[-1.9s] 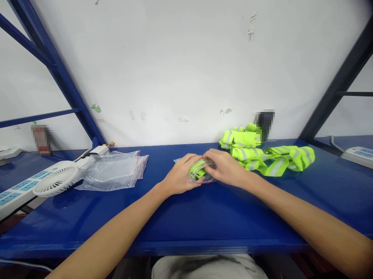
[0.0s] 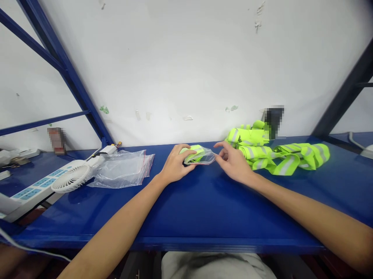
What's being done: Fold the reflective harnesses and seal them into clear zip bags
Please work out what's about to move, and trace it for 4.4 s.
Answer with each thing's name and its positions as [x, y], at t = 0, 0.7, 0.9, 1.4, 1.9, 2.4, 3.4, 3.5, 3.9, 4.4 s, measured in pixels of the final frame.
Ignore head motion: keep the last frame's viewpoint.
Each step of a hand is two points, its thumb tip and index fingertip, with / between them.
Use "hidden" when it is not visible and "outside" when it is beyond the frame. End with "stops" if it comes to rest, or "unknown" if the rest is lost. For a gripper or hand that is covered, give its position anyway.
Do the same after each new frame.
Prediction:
clear zip bag with folded reflective harness: [198, 155] [207, 169] [209, 195] [210, 197] [210, 197] [215, 196] [215, 200] [216, 201] [218, 204] [221, 211]
left hand: [195, 164]/[197, 154] [207, 161]/[198, 151] [197, 155]/[197, 162] [202, 158]/[201, 165] [208, 165]/[209, 168] [205, 160]/[205, 165] [210, 165]/[209, 166] [211, 166]/[209, 167] [212, 167]/[209, 170] [209, 169]/[205, 176]
right hand: [217, 155]/[213, 149] [211, 152]/[213, 157] [208, 154]/[209, 160] [207, 165]/[210, 167] [210, 168]/[220, 170] [214, 166]/[217, 170] [211, 167]/[213, 170] [210, 168]/[213, 171] [209, 168]/[213, 172] [208, 174]/[211, 174]

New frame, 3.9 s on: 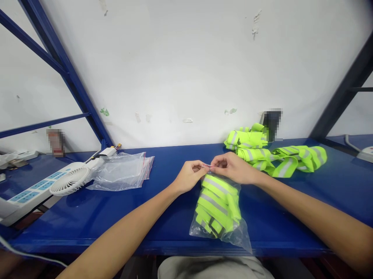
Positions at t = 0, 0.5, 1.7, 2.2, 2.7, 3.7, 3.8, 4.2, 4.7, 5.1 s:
clear zip bag with folded reflective harness: [219, 206] [221, 213] [204, 189] [177, 129] [155, 147] stops
neon reflective harness with black buckle: [249, 139] [249, 139] [249, 139] [249, 139] [249, 139] [249, 139] [246, 138] [235, 134] [195, 132] [207, 153]
left hand: [212, 169]/[210, 172] [210, 171]/[205, 178] [190, 157]/[186, 163] [164, 116]/[162, 120] [169, 154]/[168, 156] [187, 167]/[194, 171] [186, 166]/[194, 171] [189, 169]/[190, 171] [190, 161]/[195, 161] [189, 165]/[190, 163]
right hand: [209, 171]/[213, 174] [208, 176]/[212, 177] [218, 159]/[224, 163] [211, 129]/[209, 125] [235, 161]/[234, 163] [245, 144]/[243, 129] unknown

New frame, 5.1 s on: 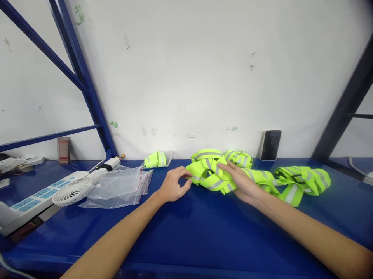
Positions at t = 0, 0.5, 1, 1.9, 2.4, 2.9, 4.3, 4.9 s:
neon reflective harness with black buckle: [211, 172] [205, 185] [212, 196] [206, 183] [210, 171] [205, 132] [218, 151] [233, 155]
left hand: [191, 181]/[193, 179] [206, 205]/[210, 202] unknown
right hand: [218, 162]/[214, 163] [211, 185]/[207, 165] [210, 189]/[204, 183] [212, 195]/[207, 188] [212, 155]/[210, 153] [206, 112]/[206, 108] [231, 127]/[233, 125] [224, 104]/[220, 110]

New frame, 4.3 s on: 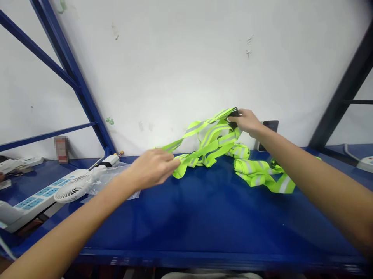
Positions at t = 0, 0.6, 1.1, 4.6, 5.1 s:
neon reflective harness with black buckle: [210, 141] [216, 142] [210, 158] [204, 178] [201, 160]
left hand: [176, 166]/[173, 168] [199, 183]/[197, 164] [215, 178]/[213, 166] [168, 114]/[164, 117] [202, 130]/[189, 119]
right hand: [228, 118]/[230, 116] [218, 93]/[214, 100] [214, 113]/[201, 125] [279, 148]/[259, 151] [211, 104]/[211, 113]

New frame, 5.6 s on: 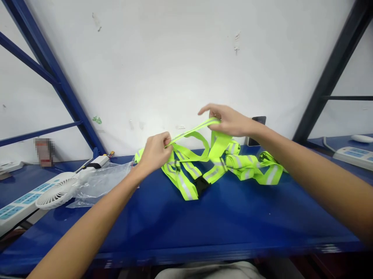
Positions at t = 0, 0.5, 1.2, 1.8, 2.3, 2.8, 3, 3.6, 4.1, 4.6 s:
neon reflective harness with black buckle: [195, 159] [175, 167] [182, 169] [183, 173] [196, 171] [201, 157] [203, 142] [197, 154] [193, 151] [201, 153]
left hand: [177, 148]/[174, 150] [155, 164]/[154, 161] [174, 203]/[181, 194] [179, 141]/[182, 150] [196, 166]/[200, 160] [193, 145]/[186, 142] [177, 105]/[172, 102] [184, 108]/[180, 102] [179, 99]/[180, 103] [205, 109]/[198, 101]
right hand: [206, 124]/[196, 114] [200, 159]/[194, 152] [206, 181]/[202, 180] [201, 165]/[198, 146] [207, 163]/[206, 167] [212, 132]/[201, 124] [215, 99]/[203, 85] [205, 111]/[197, 103] [195, 111]/[192, 97] [208, 99]/[210, 98]

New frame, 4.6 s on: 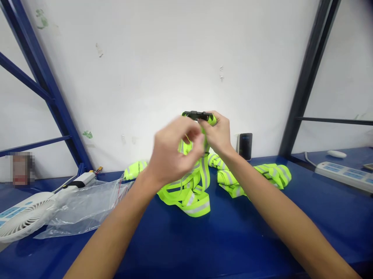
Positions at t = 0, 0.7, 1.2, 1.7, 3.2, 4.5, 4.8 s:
neon reflective harness with black buckle: [191, 170] [199, 156] [211, 153] [191, 166] [180, 173] [178, 164] [178, 167]
left hand: [192, 130]/[187, 123] [200, 155]/[205, 147] [222, 187]/[209, 187] [182, 130]/[184, 121] [175, 138]/[178, 131] unknown
right hand: [197, 119]/[199, 118] [213, 110]/[217, 111] [221, 109]/[227, 108] [193, 124]/[195, 112] [184, 143]/[179, 127] [189, 134]/[181, 119] [184, 130]/[180, 126]

